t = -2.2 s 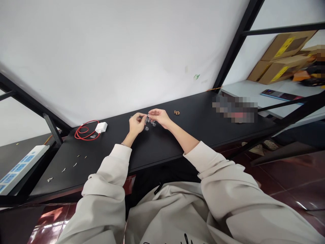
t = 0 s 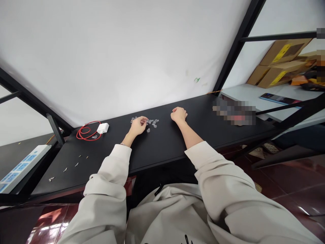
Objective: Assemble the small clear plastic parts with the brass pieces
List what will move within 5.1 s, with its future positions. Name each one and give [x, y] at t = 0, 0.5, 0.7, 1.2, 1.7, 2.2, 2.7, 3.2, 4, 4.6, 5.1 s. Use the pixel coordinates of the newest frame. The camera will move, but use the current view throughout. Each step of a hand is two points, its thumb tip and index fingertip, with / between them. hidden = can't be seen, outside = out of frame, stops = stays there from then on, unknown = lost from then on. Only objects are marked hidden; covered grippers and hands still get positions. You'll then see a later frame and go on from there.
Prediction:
small brass piece: hidden hidden hidden [163, 112] [156, 114] [151, 118] [151, 119] hidden hidden hidden hidden
left hand: [145, 123]/[148, 120] [145, 125]/[148, 121] [144, 126]/[148, 121] [144, 126]/[149, 122] [146, 125]/[148, 121] [149, 123]/[147, 120] stops
right hand: [174, 114]/[172, 111] [175, 112]/[172, 110] [174, 111]/[172, 109] [164, 114]/[161, 111] [158, 117]/[154, 114] [153, 121]/[151, 118] [151, 123]/[150, 119] stops

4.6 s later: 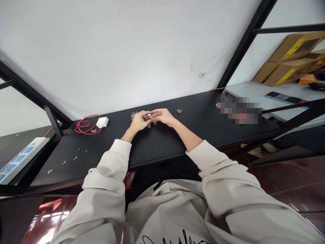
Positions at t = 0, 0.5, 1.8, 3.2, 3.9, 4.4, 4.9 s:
small clear plastic part: [149, 116] [150, 116] [160, 112] [153, 110] [153, 110] [153, 112] [150, 113]
left hand: [153, 120]/[152, 113] [152, 119]/[151, 113] [147, 116]/[149, 113] [146, 118]/[149, 115] [149, 120]/[148, 115] [150, 115]/[150, 115] [152, 117]/[151, 112]
right hand: [151, 121]/[151, 114] [150, 119]/[150, 113] [160, 111]/[158, 109] [153, 110]/[153, 110] [152, 111]/[154, 110] [152, 113]/[152, 111] [150, 116]/[151, 111]

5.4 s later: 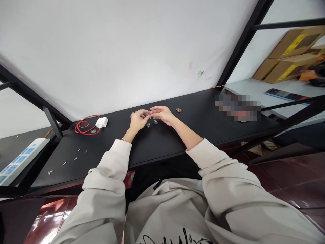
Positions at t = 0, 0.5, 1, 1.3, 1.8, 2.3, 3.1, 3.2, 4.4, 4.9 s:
left hand: [151, 115]/[149, 113] [150, 115]/[149, 115] [149, 115]/[149, 113] [150, 116]/[149, 115] [151, 116]/[147, 117] [151, 118]/[147, 117] [152, 120]/[149, 122] [152, 120]/[150, 122] [148, 122]/[148, 120] [148, 121]/[146, 120]
right hand: [150, 115]/[150, 111] [150, 114]/[150, 112] [150, 114]/[150, 112] [150, 114]/[150, 110] [150, 116]/[149, 111] [149, 119]/[147, 115] [150, 119]/[148, 116] [150, 119]/[149, 116] [152, 121]/[149, 118] [150, 126]/[146, 118]

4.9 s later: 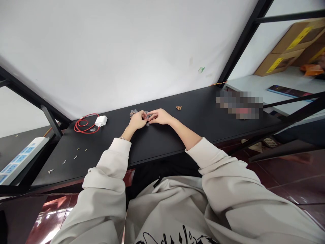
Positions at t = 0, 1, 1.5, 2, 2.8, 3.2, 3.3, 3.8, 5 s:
small brass piece: hidden hidden [181, 106] [182, 105] [152, 111] [151, 114] hidden hidden hidden
right hand: [149, 124]/[145, 116] [180, 104]/[179, 101] [181, 107]/[180, 106] [182, 102]/[181, 105] [150, 109]/[152, 111] [149, 114]/[149, 115] stops

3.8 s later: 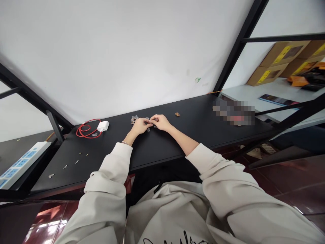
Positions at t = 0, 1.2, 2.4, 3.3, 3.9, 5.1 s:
left hand: [152, 125]/[151, 124] [151, 124]/[150, 124] [154, 125]/[150, 124] [153, 123]/[151, 120] [151, 123]/[152, 120] [151, 122]/[151, 116]

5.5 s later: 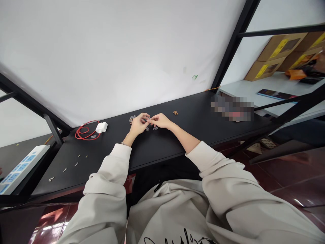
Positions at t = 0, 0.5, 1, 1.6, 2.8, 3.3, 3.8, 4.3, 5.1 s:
left hand: [149, 122]/[149, 117] [149, 122]/[149, 119] [145, 119]/[144, 116] [143, 121]/[143, 119] [148, 123]/[149, 117] [150, 123]/[152, 120] [148, 119]/[150, 119] [150, 120]/[151, 120] [152, 120]/[151, 120]
right hand: [147, 121]/[149, 124] [147, 123]/[148, 123] [148, 121]/[149, 120] [164, 113]/[162, 110] [165, 112]/[165, 110] [158, 118]/[155, 115] [154, 118]/[154, 116] [152, 117]/[153, 116] [151, 116]/[153, 118]

